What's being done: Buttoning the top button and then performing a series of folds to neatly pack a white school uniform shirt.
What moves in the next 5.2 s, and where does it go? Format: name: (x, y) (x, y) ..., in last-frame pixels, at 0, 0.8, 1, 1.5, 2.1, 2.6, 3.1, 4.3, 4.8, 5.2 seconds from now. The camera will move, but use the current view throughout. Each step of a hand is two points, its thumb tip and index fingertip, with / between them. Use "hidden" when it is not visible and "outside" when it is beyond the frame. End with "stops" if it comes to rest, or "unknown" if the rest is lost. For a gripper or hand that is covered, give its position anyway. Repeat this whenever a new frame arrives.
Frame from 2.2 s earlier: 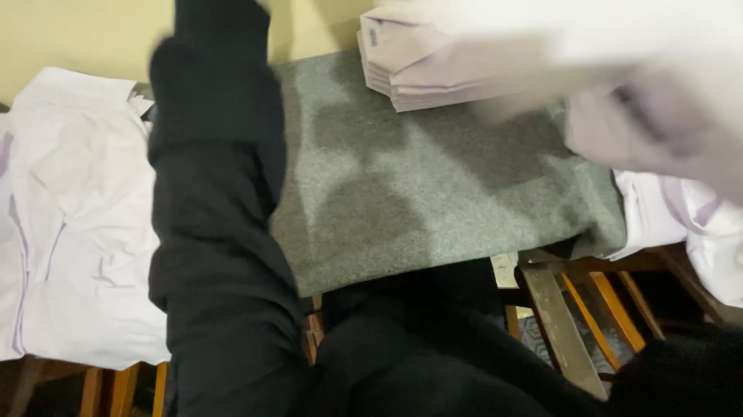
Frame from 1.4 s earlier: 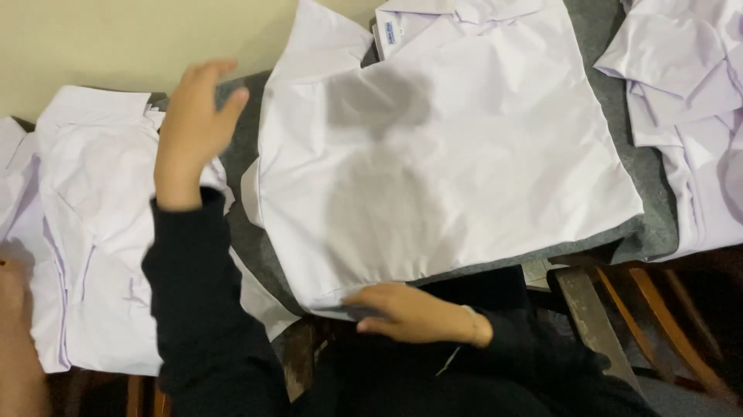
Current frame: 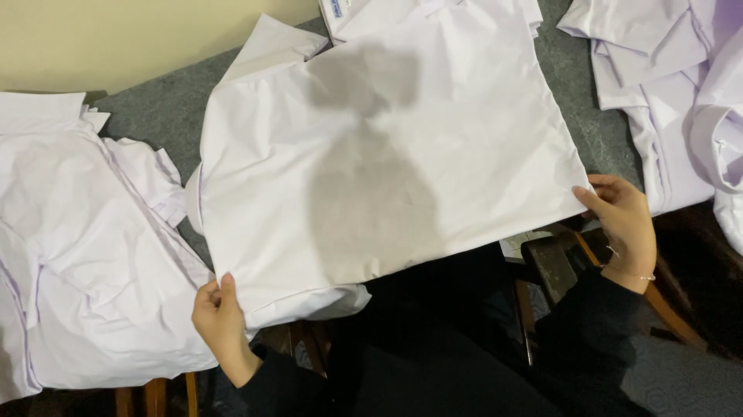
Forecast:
left hand: (226, 275)/(226, 281) (233, 275)/(236, 283) (238, 276)/(237, 288) (228, 280)/(236, 287) (234, 277)/(240, 284) (236, 277)/(242, 284) (238, 277)/(243, 285) (238, 284)/(249, 295) (241, 286)/(244, 295) (242, 273)/(224, 270)
right hand: (576, 190)/(583, 184) (576, 178)/(581, 200) (572, 185)/(577, 193) (577, 181)/(580, 195) (568, 130)/(573, 154) (556, 135)/(554, 124) (551, 120)/(553, 85) (591, 202)/(598, 216) (590, 207)/(602, 203) (595, 183)/(592, 187)

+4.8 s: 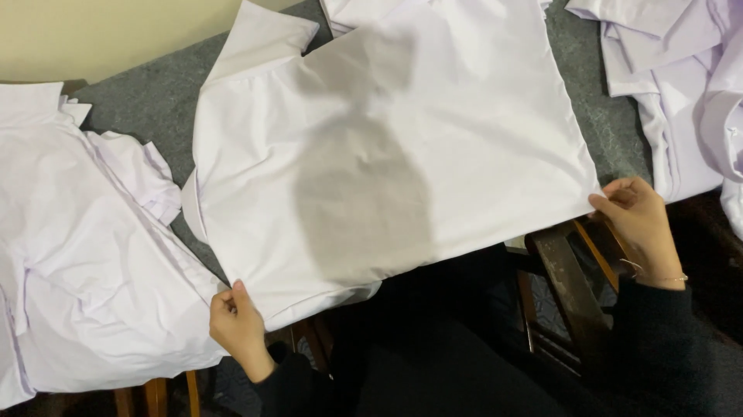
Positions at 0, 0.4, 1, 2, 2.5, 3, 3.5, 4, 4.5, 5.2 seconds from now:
white school uniform shirt: (381, 145) (385, 147) (363, 162) (359, 156) (376, 149) (389, 150) (389, 150) (386, 155) (383, 153) (384, 147)
left hand: (237, 284)/(241, 293) (239, 272)/(219, 270) (534, 101)/(554, 100) (514, 84)/(524, 88) (537, 102)/(551, 91) (305, 232)/(273, 217) (243, 286)/(234, 279) (247, 295)/(255, 302) (232, 294)/(226, 298) (271, 213)/(243, 191)
right hand: (592, 197)/(605, 193) (599, 174)/(595, 178) (565, 189)/(548, 170) (576, 201)/(581, 210) (596, 190)/(631, 168) (511, 158)/(524, 121) (631, 145)/(627, 132) (596, 184)/(604, 192) (595, 186)/(627, 175) (508, 124)/(532, 89)

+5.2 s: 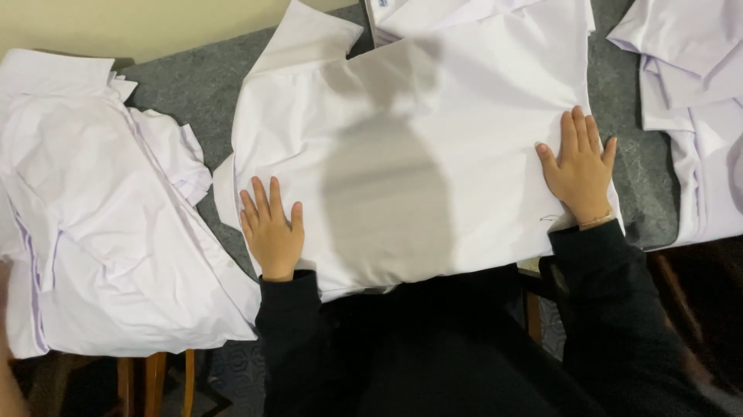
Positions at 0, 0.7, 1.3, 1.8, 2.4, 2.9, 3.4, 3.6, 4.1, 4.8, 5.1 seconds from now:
left hand: (297, 205)/(273, 180) (334, 200)/(325, 169) (281, 185)/(260, 163) (277, 160)/(256, 139) (288, 137)/(266, 118) (239, 108)/(238, 130) (239, 77)/(245, 98) (243, 76)/(238, 92) (222, 113)/(217, 133) (241, 135)/(230, 146) (225, 138)/(233, 142)
right hand: (541, 145)/(568, 113) (442, 185)/(443, 144) (529, 150)/(542, 121) (530, 118)/(547, 92) (509, 93)/(523, 73) (512, 92)/(536, 69) (512, 91)/(536, 72) (511, 90)/(538, 73) (518, 90)/(541, 70) stops

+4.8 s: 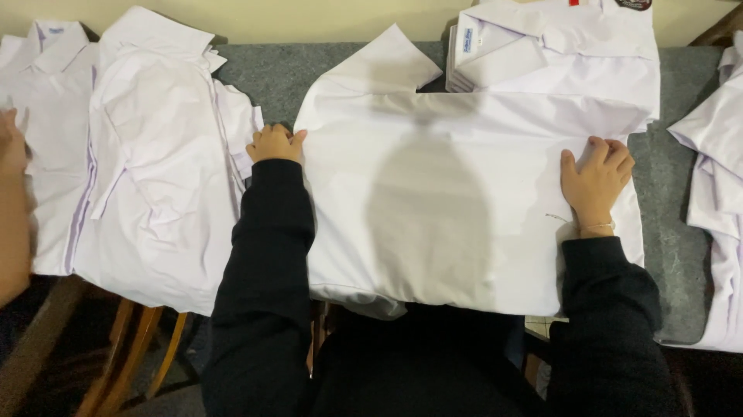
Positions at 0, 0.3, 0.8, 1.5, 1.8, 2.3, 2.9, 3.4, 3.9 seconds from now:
left hand: (301, 129)/(288, 137) (286, 129)/(291, 134) (295, 134)/(291, 143) (323, 190)/(304, 174) (276, 206)/(283, 189) (350, 201)/(343, 180) (345, 154)/(331, 127) (333, 152)/(322, 125) (346, 177)/(343, 151)
right hand: (568, 154)/(595, 141) (569, 154)/(595, 141) (569, 154)/(595, 141) (572, 153)/(596, 141) (574, 177)/(602, 152) (549, 230)/(571, 201) (556, 183)/(581, 159) (569, 174)/(604, 153) (541, 194)/(565, 166)

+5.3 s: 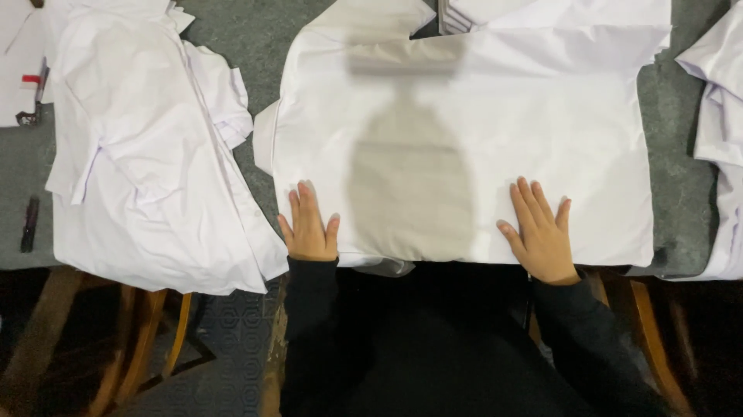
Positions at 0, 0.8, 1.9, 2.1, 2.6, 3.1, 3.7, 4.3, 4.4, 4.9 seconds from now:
white school uniform shirt: (455, 145) (455, 145) (461, 148) (464, 146) (472, 147) (475, 148) (469, 132) (462, 121) stops
left hand: (336, 216)/(305, 189) (278, 248)/(273, 254) (279, 253)/(275, 248) (282, 257)/(276, 241) (284, 241)/(291, 243) (280, 246)/(293, 244) (266, 212)/(275, 213) (278, 176)/(284, 178) (284, 178)/(287, 178) (288, 173)/(290, 179)
right hand: (502, 225)/(515, 187) (661, 258)/(669, 267) (664, 273)/(676, 246) (654, 276)/(658, 251) (674, 251)/(670, 252) (665, 253)/(654, 248) (687, 207)/(687, 223) (651, 172)/(657, 185) (655, 178)/(656, 185) (658, 170)/(657, 179)

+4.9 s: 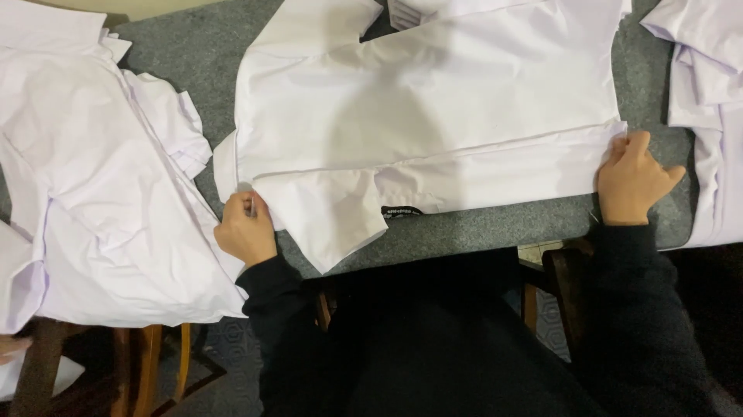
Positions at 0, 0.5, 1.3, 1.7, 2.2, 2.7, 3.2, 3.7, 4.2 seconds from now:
left hand: (250, 192)/(253, 198) (285, 227)/(294, 210) (265, 163)/(252, 165) (255, 161)/(251, 169) (255, 164)/(245, 168) (248, 186)/(245, 192) (247, 187)/(242, 197) (249, 184)/(246, 199) (362, 157)/(361, 152)
right hand: (629, 138)/(629, 148) (556, 160)/(574, 136) (539, 148)/(546, 126) (546, 129)/(560, 136) (563, 119)/(566, 132) (561, 120)/(561, 128) (565, 113)/(567, 125) (562, 116)/(566, 124) (465, 133)/(463, 128)

